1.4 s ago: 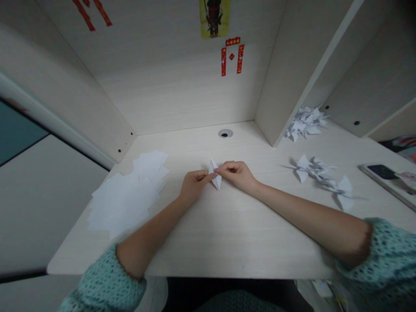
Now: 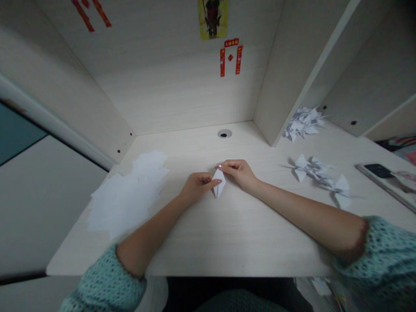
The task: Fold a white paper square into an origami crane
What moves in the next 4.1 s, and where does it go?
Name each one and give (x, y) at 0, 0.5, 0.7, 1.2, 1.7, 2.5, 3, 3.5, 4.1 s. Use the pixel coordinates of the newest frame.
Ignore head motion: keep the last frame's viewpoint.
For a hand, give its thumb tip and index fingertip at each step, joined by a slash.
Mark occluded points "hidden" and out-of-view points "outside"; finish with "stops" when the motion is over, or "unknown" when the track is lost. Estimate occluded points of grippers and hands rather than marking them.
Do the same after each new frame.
partly folded white origami paper: (218, 182) (220, 182) (219, 183) (213, 172) (213, 172) (211, 176) (207, 173) (209, 172) (215, 177)
left hand: (221, 180)/(214, 189) (222, 182)/(214, 191) (222, 182)/(217, 190) (212, 171)/(212, 180) (211, 169)/(212, 181) (212, 169)/(210, 179) (205, 164)/(208, 175) (206, 165)/(204, 177) (214, 171)/(210, 182)
right hand: (217, 168)/(218, 171) (217, 168)/(217, 172) (217, 168)/(219, 176) (216, 169)/(216, 177) (216, 169)/(220, 175) (213, 176)/(224, 184) (211, 180)/(216, 188) (214, 175)/(217, 182) (210, 183)/(218, 188)

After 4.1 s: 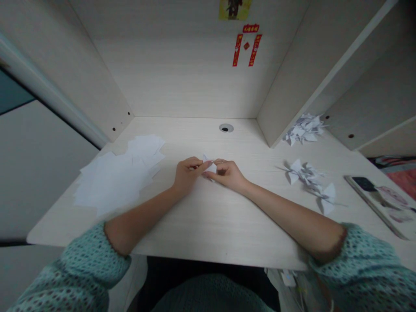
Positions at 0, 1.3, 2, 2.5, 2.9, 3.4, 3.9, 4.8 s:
partly folded white origami paper: (211, 168) (199, 160) (207, 166) (208, 158) stops
left hand: (211, 162)/(205, 173) (196, 151)/(194, 164) (209, 162)/(207, 163) (205, 160)/(204, 151) (205, 159)/(207, 156) (208, 162)/(209, 158) (209, 162)/(210, 162) (207, 160)/(207, 160)
right hand: (205, 174)/(212, 180) (204, 180)/(206, 185) (209, 169)/(215, 162) (212, 165)/(208, 158) (210, 166)/(208, 156) (213, 163)/(211, 156) (213, 162)/(212, 162) (214, 161)/(214, 156)

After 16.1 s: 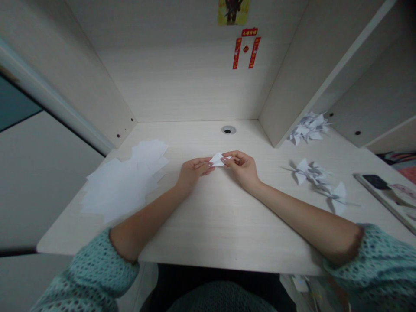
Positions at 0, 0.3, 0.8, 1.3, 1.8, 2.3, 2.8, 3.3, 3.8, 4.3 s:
left hand: (213, 164)/(212, 161) (213, 164)/(212, 160) (214, 165)/(212, 160) (216, 168)/(214, 160) (217, 169)/(214, 162) (217, 169)/(214, 162) (216, 168)/(209, 153) (209, 161)/(202, 151) (215, 167)/(214, 158) (215, 166)/(215, 160)
right hand: (222, 160)/(223, 158) (223, 159)/(223, 157) (222, 160)/(222, 157) (220, 164)/(221, 156) (218, 165)/(220, 159) (221, 161)/(226, 148) (218, 165)/(215, 153) (218, 166)/(218, 159) (218, 166)/(215, 161) (218, 166)/(216, 164)

